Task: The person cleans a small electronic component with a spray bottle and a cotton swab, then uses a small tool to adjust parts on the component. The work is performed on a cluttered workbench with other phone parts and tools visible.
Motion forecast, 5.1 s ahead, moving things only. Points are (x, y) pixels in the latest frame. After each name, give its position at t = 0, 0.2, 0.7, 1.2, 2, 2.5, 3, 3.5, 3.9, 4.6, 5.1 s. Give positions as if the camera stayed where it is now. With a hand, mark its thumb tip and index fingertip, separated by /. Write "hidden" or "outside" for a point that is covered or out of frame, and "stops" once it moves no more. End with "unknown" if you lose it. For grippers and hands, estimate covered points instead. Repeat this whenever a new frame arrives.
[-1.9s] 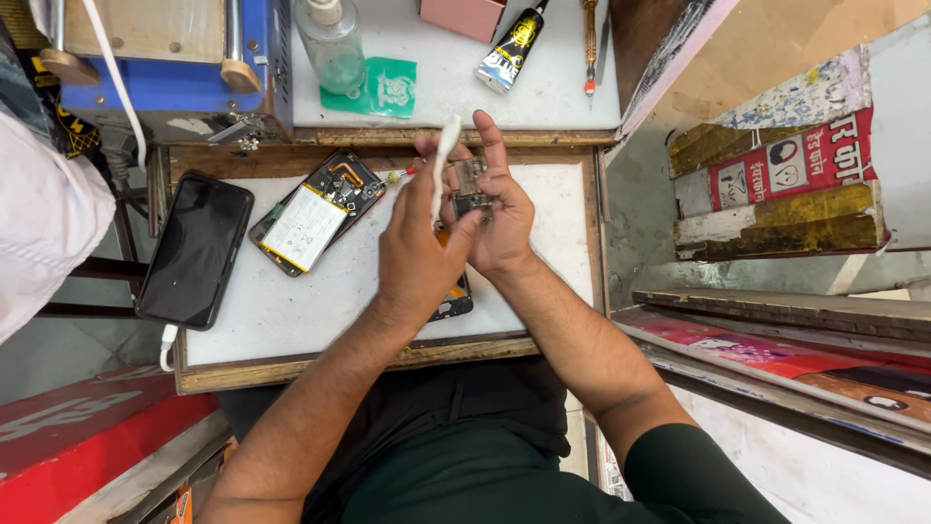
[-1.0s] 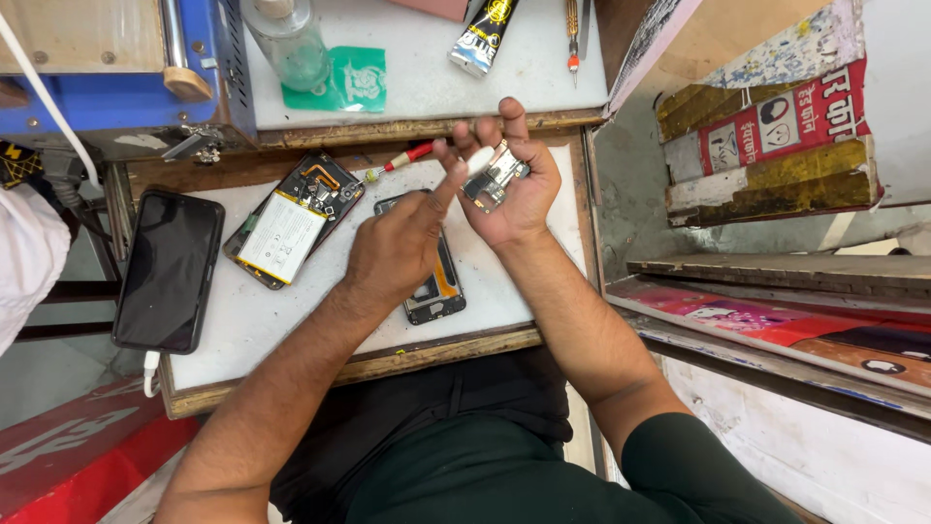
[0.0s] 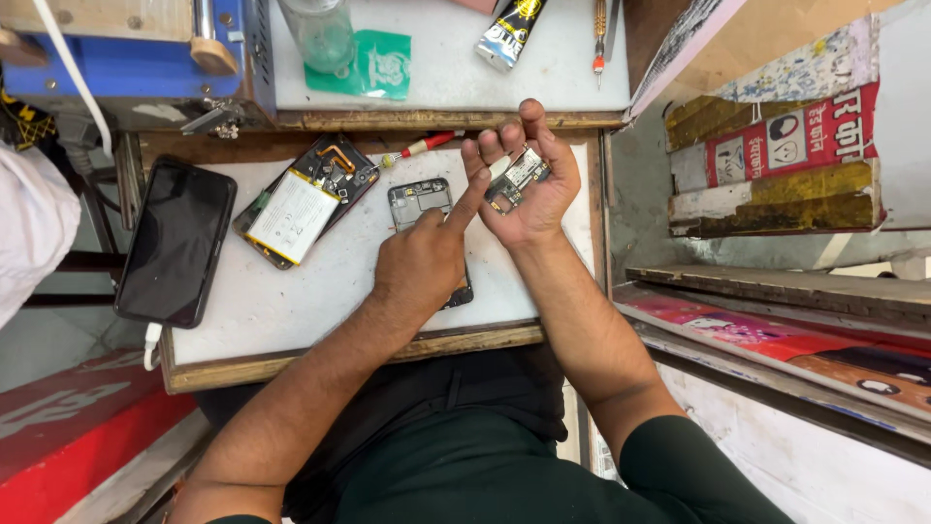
small phone circuit board: (516, 179) (522, 174) (503, 191) (506, 178) (452, 153) (486, 165) (473, 176) (481, 164) (475, 174) (469, 173) (464, 177)
white toothbrush: (465, 207) (461, 231) (464, 212) (448, 226) (407, 164) (406, 187) (378, 264) stops
clear spray bottle: (319, 26) (319, 26) (319, 26) (319, 26) (319, 26) (319, 26) (319, 26) (369, 108) (446, 241) (448, 250) (390, 182)
left hand: (456, 240)/(484, 185) (455, 251)/(482, 195) (446, 246)/(476, 189) (441, 250)/(459, 191) (431, 170)/(441, 168) (406, 202)/(404, 180) (353, 166)/(307, 100) (407, 122)/(341, 20) (471, 249)/(452, 178) (469, 260)/(461, 201) (453, 183)/(397, 109)
right hand: (543, 136)/(533, 110) (541, 134)/(540, 101) (515, 144)/(515, 107) (524, 122)/(518, 88) (504, 115)/(470, 66) (533, 103)/(484, 138) (489, 114)/(457, 122) (513, 98)/(462, 83) (501, 108)/(443, 101) (499, 110)/(432, 108) (481, 106)/(423, 99)

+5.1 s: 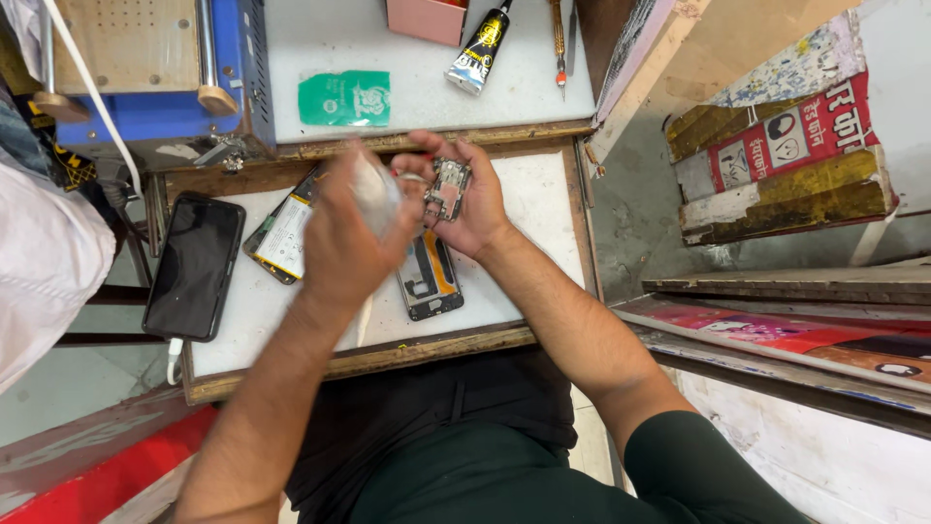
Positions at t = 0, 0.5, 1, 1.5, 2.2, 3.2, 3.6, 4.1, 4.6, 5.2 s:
small phone circuit board: (447, 189) (459, 181) (459, 191) (451, 196) (463, 199) (452, 192) (457, 193) (467, 189) (456, 190) (469, 185)
white toothbrush: (365, 309) (365, 309) (369, 256) (427, 238) (426, 216) (439, 218) (447, 213) (455, 239) (450, 204) (452, 202)
clear spray bottle: (372, 194) (340, 120) (301, 35) stops
right hand: (456, 124)/(404, 123) (470, 116)/(428, 102) (479, 128)/(431, 131) (472, 141)/(423, 144) (482, 139)/(437, 116) (497, 131)/(430, 112) (502, 128)/(437, 106) (516, 127)/(456, 98) (512, 133)/(455, 103) (526, 128)/(464, 112)

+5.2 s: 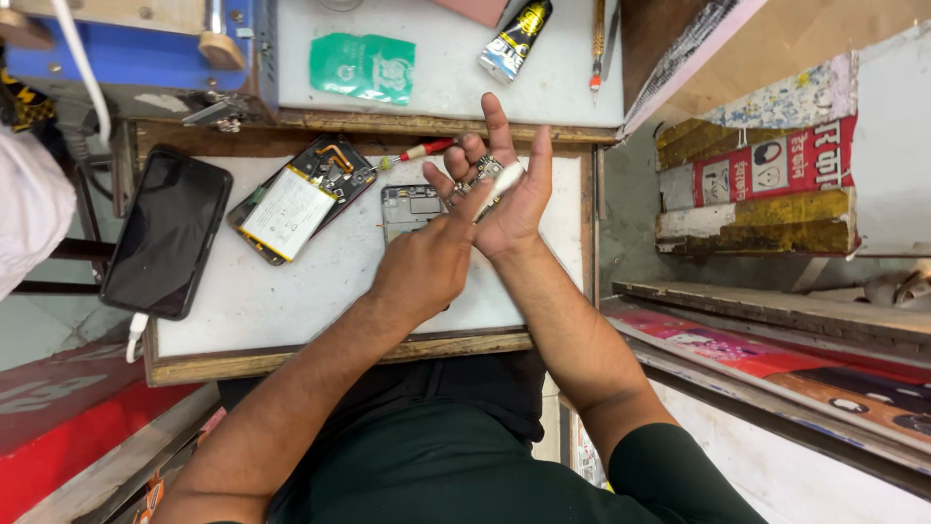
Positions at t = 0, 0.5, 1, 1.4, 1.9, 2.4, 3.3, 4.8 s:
white toothbrush: (482, 208) (468, 245) (436, 219) (465, 242) (458, 236) (448, 224) (450, 227) (456, 230)
left hand: (466, 239)/(483, 184) (438, 267)/(464, 220) (444, 271)/(468, 209) (444, 265)/(467, 219) (445, 270)/(468, 212) (438, 260)/(462, 205) (439, 255)/(465, 204) (440, 270)/(470, 220)
right hand: (551, 130)/(487, 101) (533, 133)/(498, 114) (543, 130)/(514, 113) (540, 128)/(505, 117) (537, 129)/(501, 122) (537, 128)/(497, 121) (528, 128)/(478, 120) (527, 131)/(461, 129)

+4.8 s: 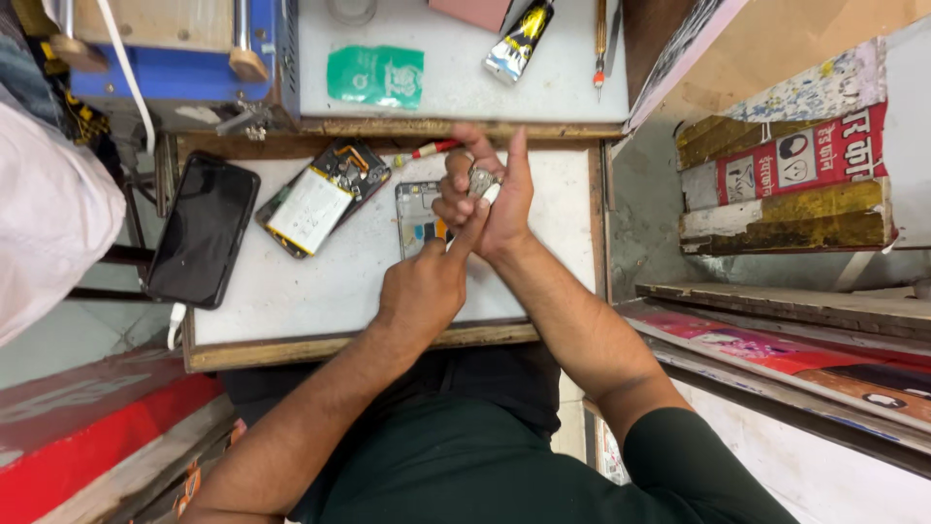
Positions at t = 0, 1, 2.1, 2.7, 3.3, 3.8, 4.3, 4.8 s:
small phone circuit board: (482, 185) (497, 180) (479, 196) (483, 195) (492, 188) (497, 185) (499, 184) (507, 178)
white toothbrush: (467, 227) (472, 236) (474, 222) (460, 228) (461, 231) (450, 221) (451, 223) (311, 201)
left hand: (454, 267)/(480, 217) (456, 267)/(480, 212) (455, 251)/(478, 198) (454, 265)/(466, 214) (453, 263)/(472, 213) (452, 268)/(472, 218) (453, 261)/(469, 211) (311, 235)/(307, 197)
right hand: (533, 129)/(469, 130) (547, 126)/(474, 124) (543, 133)/(460, 107) (553, 132)/(477, 99) (549, 126)/(493, 91) (548, 123)/(499, 90) (547, 120)/(507, 92) (558, 115)/(518, 88)

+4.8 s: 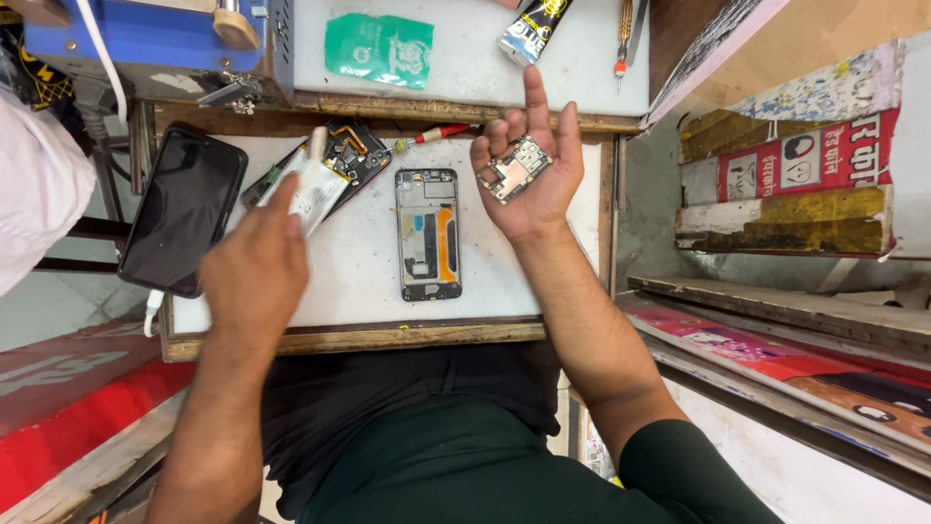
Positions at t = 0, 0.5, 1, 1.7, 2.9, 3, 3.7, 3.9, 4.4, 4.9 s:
small phone circuit board: (515, 169) (482, 181) (485, 174) (470, 184) (450, 176) (451, 178) (443, 174) (442, 175) (444, 178) (451, 182)
white toothbrush: (303, 182) (378, 65) (421, 20) stops
left hand: (302, 220)/(299, 178) (385, 98)/(389, 65) (425, 294)/(421, 226) (471, 216)/(459, 151) (441, 202)/(443, 145) (441, 202)/(446, 144) (440, 195)/(438, 134) (440, 196)/(439, 136) (437, 200)/(435, 144) (440, 205)/(444, 157)
right hand: (573, 105)/(533, 72) (505, 106)/(459, 120) (526, 109)/(481, 106) (519, 114)/(467, 87) (548, 373)/(523, 370) (525, 326)/(503, 312) (445, 190)/(464, 120) (445, 191)/(465, 124) (449, 195)/(466, 137) (452, 192)/(469, 153)

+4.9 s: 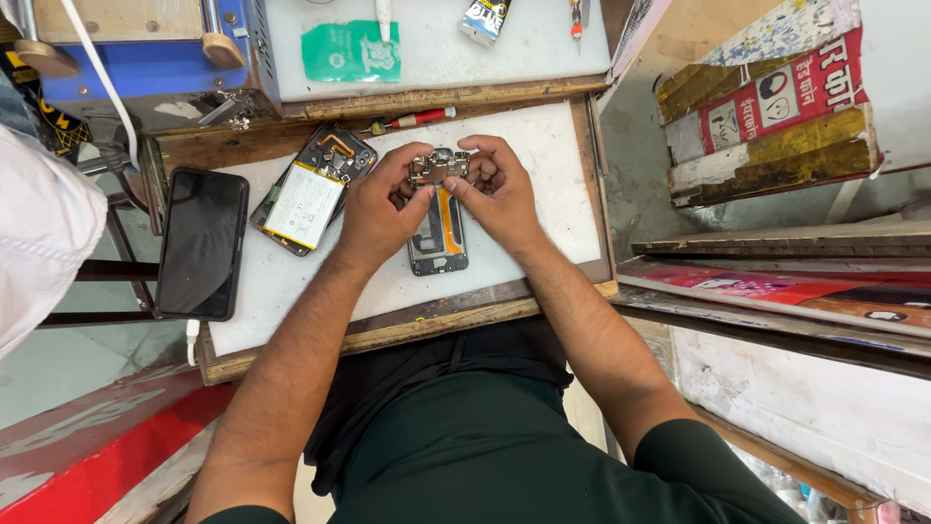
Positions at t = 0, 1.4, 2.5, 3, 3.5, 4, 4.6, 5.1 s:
small phone circuit board: (439, 166) (439, 179) (469, 148) (468, 149) (452, 158) (446, 163) (439, 174) (442, 178)
left hand: (432, 190)/(428, 144) (434, 168)/(436, 155) (283, 170)/(257, 144) (200, 103)/(193, 104) (240, 130)/(231, 128) (407, 179)/(403, 165) (407, 186)/(407, 168) (409, 187)/(408, 176)
right hand: (442, 175)/(451, 135) (437, 180)/(432, 145) (475, 158)/(480, 138) (476, 158)/(480, 138) (462, 165)/(465, 139) (455, 174)/(455, 141) (448, 193)/(446, 156) (450, 193)/(447, 160)

